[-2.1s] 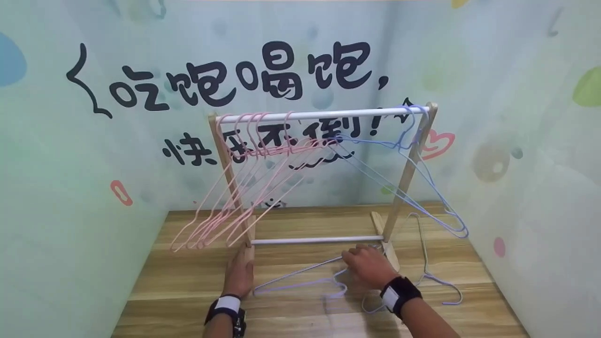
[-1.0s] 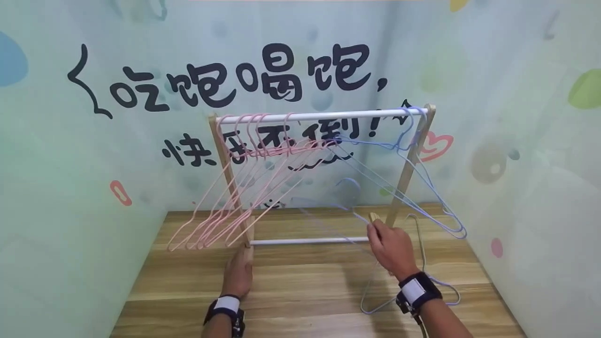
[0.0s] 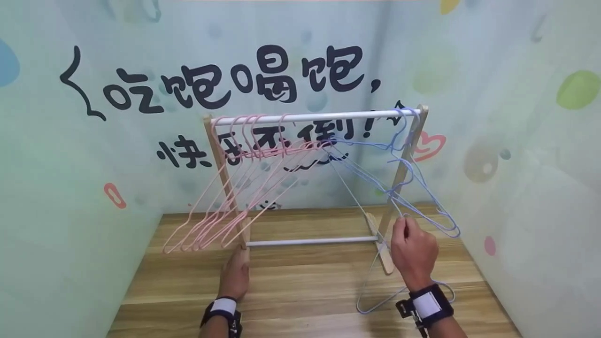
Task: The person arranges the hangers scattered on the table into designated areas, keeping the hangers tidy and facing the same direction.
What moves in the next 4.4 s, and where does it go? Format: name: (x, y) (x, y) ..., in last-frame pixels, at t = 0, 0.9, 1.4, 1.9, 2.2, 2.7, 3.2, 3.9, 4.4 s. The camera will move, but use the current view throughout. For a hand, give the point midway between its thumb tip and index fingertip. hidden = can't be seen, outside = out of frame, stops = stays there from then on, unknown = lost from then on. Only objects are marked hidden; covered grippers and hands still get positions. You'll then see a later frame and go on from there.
blue wire hanger: (377, 199) (344, 199) (342, 191) (350, 191) (365, 184) (351, 173) (348, 169) (330, 172) (326, 175)
left hand: (241, 248) (235, 254) (239, 250) (237, 251) (239, 251) (238, 251) (238, 253) (239, 255) (240, 262)
right hand: (401, 221) (351, 217) (352, 216) (367, 204) (387, 198) (367, 181) (365, 174) (347, 176) (336, 180)

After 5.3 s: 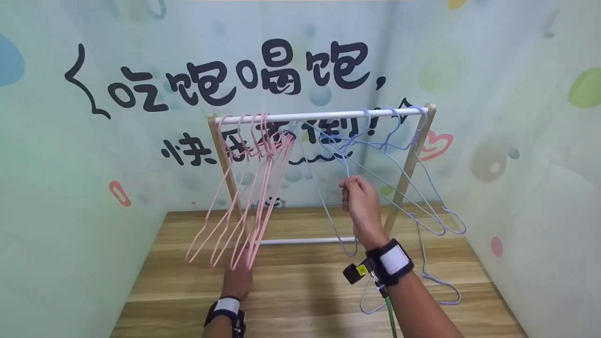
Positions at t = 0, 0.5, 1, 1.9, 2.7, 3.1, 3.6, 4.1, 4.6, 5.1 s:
blue wire hanger: (333, 177) (337, 177) (341, 175) (347, 175) (352, 175) stops
blue wire hanger: (408, 271) (408, 271) (408, 271) (408, 271) (408, 271) (408, 271) (408, 271) (408, 261) (409, 258) (403, 253)
right hand: (342, 176) (343, 175) (354, 182) (374, 209) (378, 232) (388, 240) (415, 243) (422, 253) (421, 256) (413, 256)

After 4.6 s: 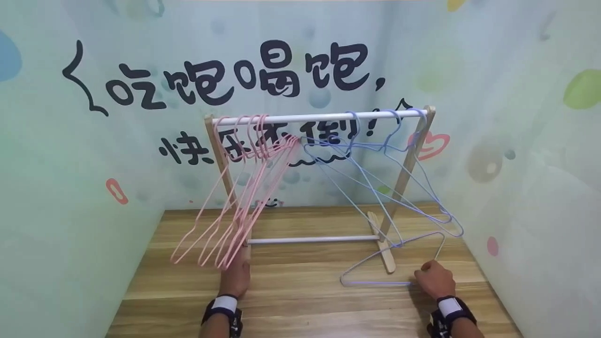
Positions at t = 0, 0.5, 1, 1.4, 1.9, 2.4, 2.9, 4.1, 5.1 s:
blue wire hanger: (404, 266) (398, 261) (391, 252) (371, 254) (342, 268) (332, 264) (333, 241) (340, 178) (342, 180)
right hand: (419, 263) (410, 263) (398, 252) (381, 248) (350, 261) (337, 256) (334, 236) (336, 172) (336, 168)

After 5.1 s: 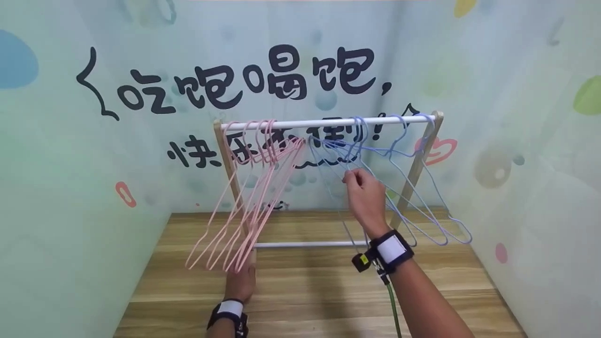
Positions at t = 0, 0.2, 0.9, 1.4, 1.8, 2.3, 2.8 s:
right hand: (344, 169) (349, 168) (362, 166) (364, 167) (364, 169) (365, 173) unknown

